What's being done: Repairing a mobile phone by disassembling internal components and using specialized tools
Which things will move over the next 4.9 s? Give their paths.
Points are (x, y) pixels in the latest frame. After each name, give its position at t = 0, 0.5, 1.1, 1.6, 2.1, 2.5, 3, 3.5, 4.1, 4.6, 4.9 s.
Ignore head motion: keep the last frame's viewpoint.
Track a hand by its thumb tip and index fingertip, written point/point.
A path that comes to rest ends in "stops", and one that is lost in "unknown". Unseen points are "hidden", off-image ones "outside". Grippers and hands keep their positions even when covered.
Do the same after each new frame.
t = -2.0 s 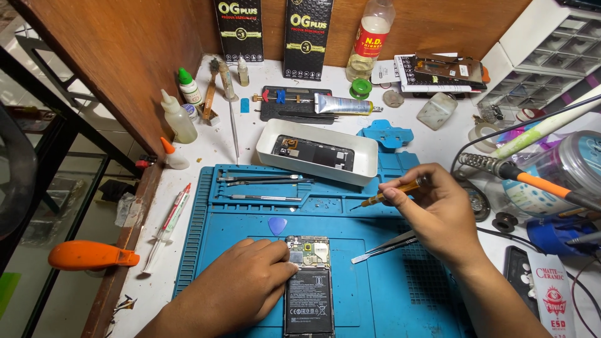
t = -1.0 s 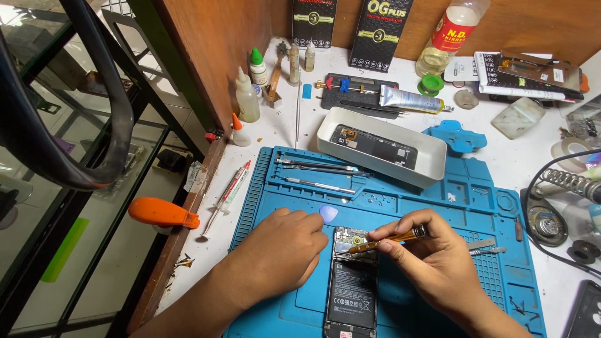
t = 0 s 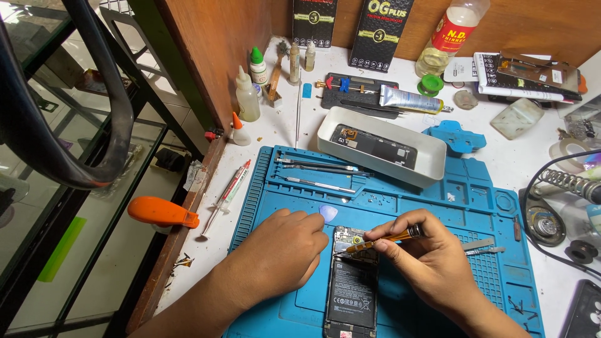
gold precision screwdriver: (380, 241) (380, 241) (372, 251) hidden hidden hidden hidden hidden hidden hidden hidden
right hand: (381, 246)/(393, 236) (381, 245)/(393, 235) (369, 264)/(369, 244) (341, 266)/(323, 242) (340, 257)/(331, 222) (350, 263)/(329, 221) (342, 261)/(330, 232) (352, 268)/(325, 238) (352, 258)/(328, 243) (334, 271)/(318, 242) (357, 266)/(330, 236)

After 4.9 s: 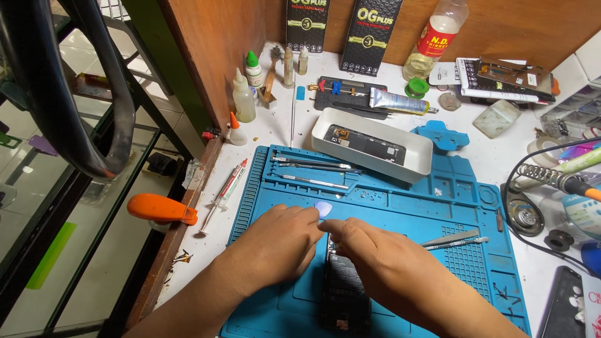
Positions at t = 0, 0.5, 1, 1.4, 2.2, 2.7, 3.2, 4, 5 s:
gold precision screwdriver: hidden (386, 228) (497, 207) (488, 205) (491, 208) (485, 202) (456, 207) (406, 187) (391, 249)
left hand: (312, 241)/(307, 248) (312, 244)/(307, 246) (313, 244)/(312, 244) (311, 247)/(313, 244) (309, 246)/(307, 245) (308, 246)/(309, 243) (312, 245)/(312, 243) (312, 242)/(311, 245) (324, 252)/(323, 250)
right hand: (352, 256)/(325, 229) (374, 241)/(385, 182) (481, 214)/(502, 186) (472, 211)/(489, 189) (475, 214)/(489, 190) (468, 208)/(482, 188) (449, 220)/(456, 200) (398, 195)/(403, 180) (392, 266)/(398, 250)

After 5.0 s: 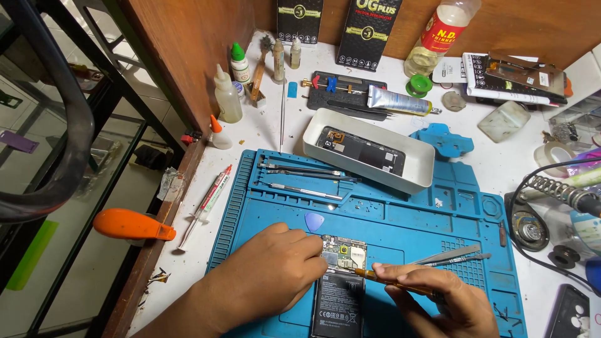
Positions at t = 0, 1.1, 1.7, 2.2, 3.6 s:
left hand: (315, 276)/(314, 273) (316, 275)/(324, 268) (321, 281)/(331, 271) (320, 283)/(330, 273) (320, 276)/(321, 269)
right hand: (390, 297)/(397, 283) (385, 299)/(386, 283) (387, 300)/(385, 289) (384, 310)/(380, 294) (390, 304)/(387, 288)

